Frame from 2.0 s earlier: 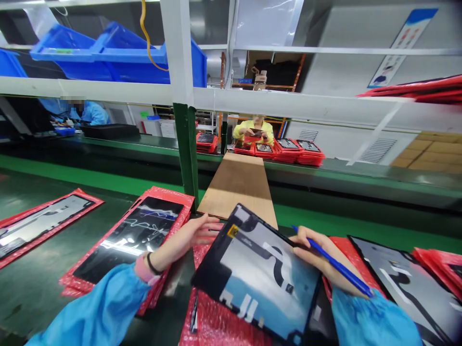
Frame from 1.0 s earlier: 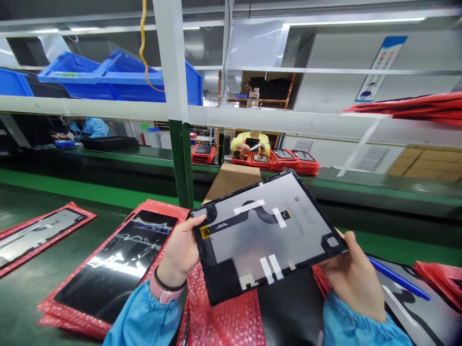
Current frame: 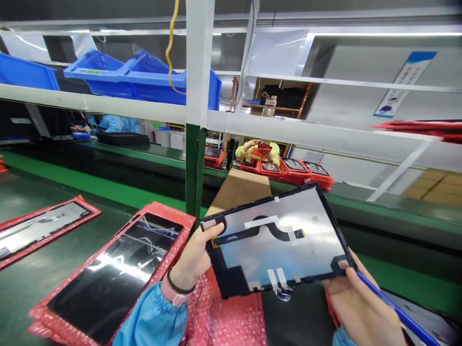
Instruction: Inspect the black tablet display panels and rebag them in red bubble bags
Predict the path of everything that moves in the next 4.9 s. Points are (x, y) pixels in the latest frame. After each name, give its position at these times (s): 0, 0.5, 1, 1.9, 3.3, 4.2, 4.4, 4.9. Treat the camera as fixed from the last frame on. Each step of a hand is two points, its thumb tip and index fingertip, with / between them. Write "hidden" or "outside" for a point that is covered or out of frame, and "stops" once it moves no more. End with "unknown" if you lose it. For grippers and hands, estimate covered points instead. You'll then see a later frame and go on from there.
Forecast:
black tablet display panel: (273, 240) (274, 257) (282, 256) (299, 255) (227, 222) (237, 222) (240, 231) (236, 246)
blue pen: (396, 309) (362, 281) (364, 301) outside (288, 293) (317, 326) (327, 334) outside
left hand: (226, 224)/(229, 219) (237, 276)/(238, 267) (217, 275)/(232, 232) (235, 227)/(236, 235) (191, 269)/(202, 276) (179, 212)/(185, 212) (184, 211)/(190, 213) (186, 208)/(184, 215)
right hand: (344, 261)/(345, 247) (348, 249)/(310, 245) unknown

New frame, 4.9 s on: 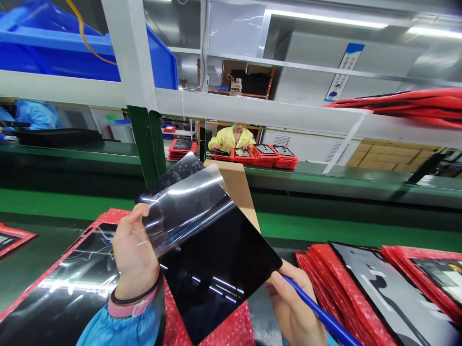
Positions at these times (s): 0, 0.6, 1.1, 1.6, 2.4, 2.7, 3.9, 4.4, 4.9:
black tablet display panel: (204, 240) (208, 254) (219, 269) (224, 273) (226, 262) (253, 277) (254, 268) (250, 274) (253, 278)
blue pen: (319, 311) (320, 297) (320, 305) (299, 313) (322, 314) (366, 315) (313, 256) (318, 257) (331, 267)
left hand: (141, 210)/(138, 219) (154, 209)/(152, 216) (170, 213)/(171, 226) (172, 227)/(184, 239) (189, 257)/(194, 268) (208, 273)/(214, 281) (230, 284)/(220, 229) (202, 261)/(212, 215) (216, 290)/(211, 208)
right hand: (275, 273)/(268, 259) (270, 271)/(257, 280) (266, 267)/(254, 258) (244, 296)/(245, 244) (272, 291)/(287, 304) (299, 275)/(299, 285) (283, 238)/(295, 234) (288, 237)/(291, 226) (288, 242)/(295, 229)

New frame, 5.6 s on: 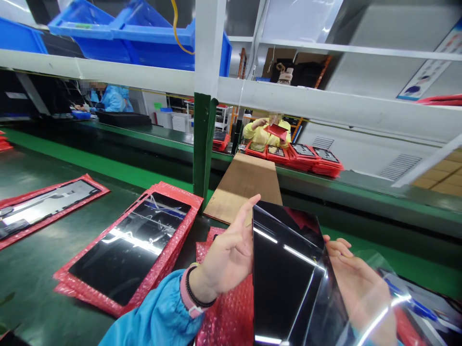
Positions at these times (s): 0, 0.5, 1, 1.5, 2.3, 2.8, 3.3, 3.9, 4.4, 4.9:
black tablet display panel: (296, 279) (291, 284) (315, 294) (317, 283) (240, 299) (239, 298) (155, 246) (140, 227) stops
blue pen: (404, 297) (382, 285) (397, 294) (414, 304) (287, 276) (289, 279) (311, 291) (298, 297) (291, 337) (283, 345)
red bubble bag: (227, 312) (227, 312) (227, 312) (227, 312) (227, 312) (200, 317) (134, 318) (119, 278) (113, 281) (113, 281)
left hand: (247, 255)/(258, 196) (245, 244)/(255, 199) (279, 310)/(281, 216) outside/(298, 229) (198, 283)/(200, 269) (218, 266)/(209, 245) (158, 212)/(163, 203) (147, 193)/(150, 193) (196, 258)/(202, 240) (205, 292)/(210, 274)
right hand: (339, 253)/(348, 247) (325, 248)/(331, 236) unknown

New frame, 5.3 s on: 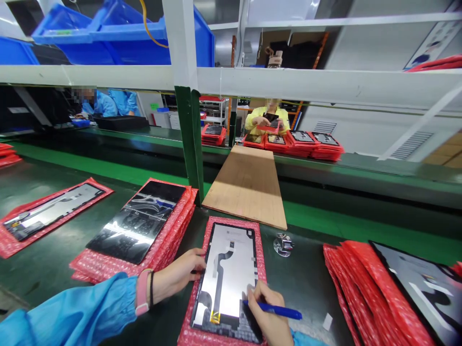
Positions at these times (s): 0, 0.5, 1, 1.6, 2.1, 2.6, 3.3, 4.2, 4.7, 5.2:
black tablet display panel: (228, 280) (230, 277) (249, 242) (257, 234) (277, 208) (291, 208) (294, 211) (298, 216) (301, 219) (309, 220)
blue pen: (274, 309) (285, 293) (345, 295) (341, 247) (349, 265) (374, 288) (384, 291) (387, 294) (387, 294) (398, 300)
left hand: (205, 267)/(207, 252) (229, 259)/(229, 248) (233, 229)/(229, 208) (239, 236)/(257, 235) (264, 258)/(269, 257) (274, 276)/(278, 281) (275, 288)/(277, 290) (276, 290)/(276, 289) (278, 291)/(277, 292) (281, 291)/(280, 283)
right hand: (246, 290)/(260, 308) (264, 272)/(264, 289) (309, 248)/(299, 246) (325, 227)/(287, 229) (321, 242)/(300, 213) (318, 249)/(308, 219) (315, 246)/(304, 216) (316, 247)/(305, 216) (321, 251)/(312, 217) (323, 255)/(317, 219)

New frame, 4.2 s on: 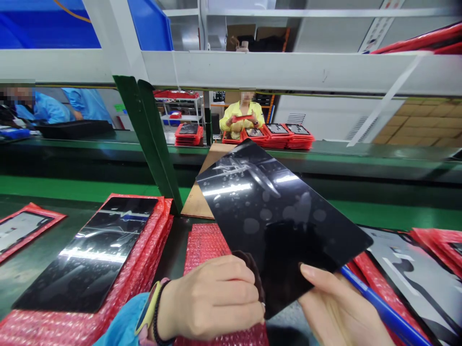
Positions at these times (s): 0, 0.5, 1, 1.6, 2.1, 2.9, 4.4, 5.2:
black tablet display panel: (278, 223) (281, 226) (289, 226) (297, 221) (334, 211) hidden (194, 203) (213, 219)
blue pen: (383, 309) (382, 310) (394, 312) (425, 314) (453, 316) hidden (287, 290) (325, 306)
left hand: (262, 318)/(263, 313) (264, 320)/(265, 317) (268, 319)/(267, 306) (269, 298)/(264, 301) (273, 284)/(278, 282) (271, 280)/(264, 267) (134, 224)/(145, 226) (154, 201)/(158, 209)
right hand: (300, 257)/(285, 219) (306, 262)/(292, 220) (309, 265)/(298, 220) unknown

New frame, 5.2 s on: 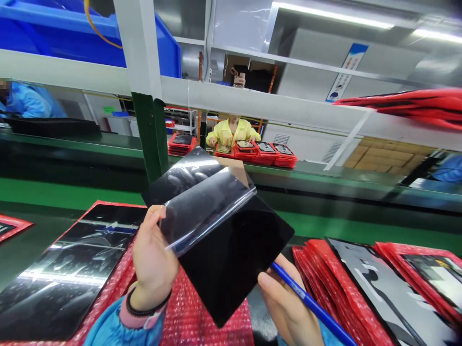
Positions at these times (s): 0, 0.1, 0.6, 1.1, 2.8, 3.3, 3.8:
black tablet display panel: (215, 229) (213, 235) (209, 236) (231, 266) (268, 276) (283, 272) (272, 271)
blue pen: (312, 304) (320, 308) (342, 303) (320, 289) hidden (343, 257) (332, 254)
left hand: (158, 210)/(162, 218) (158, 209)/(160, 217) (158, 209)/(158, 215) (174, 219)/(191, 226) (221, 283)/(242, 289) unknown
right hand: (262, 272)/(260, 243) (269, 271)/(269, 245) (279, 265)/(271, 267) (271, 259)/(263, 242) unknown

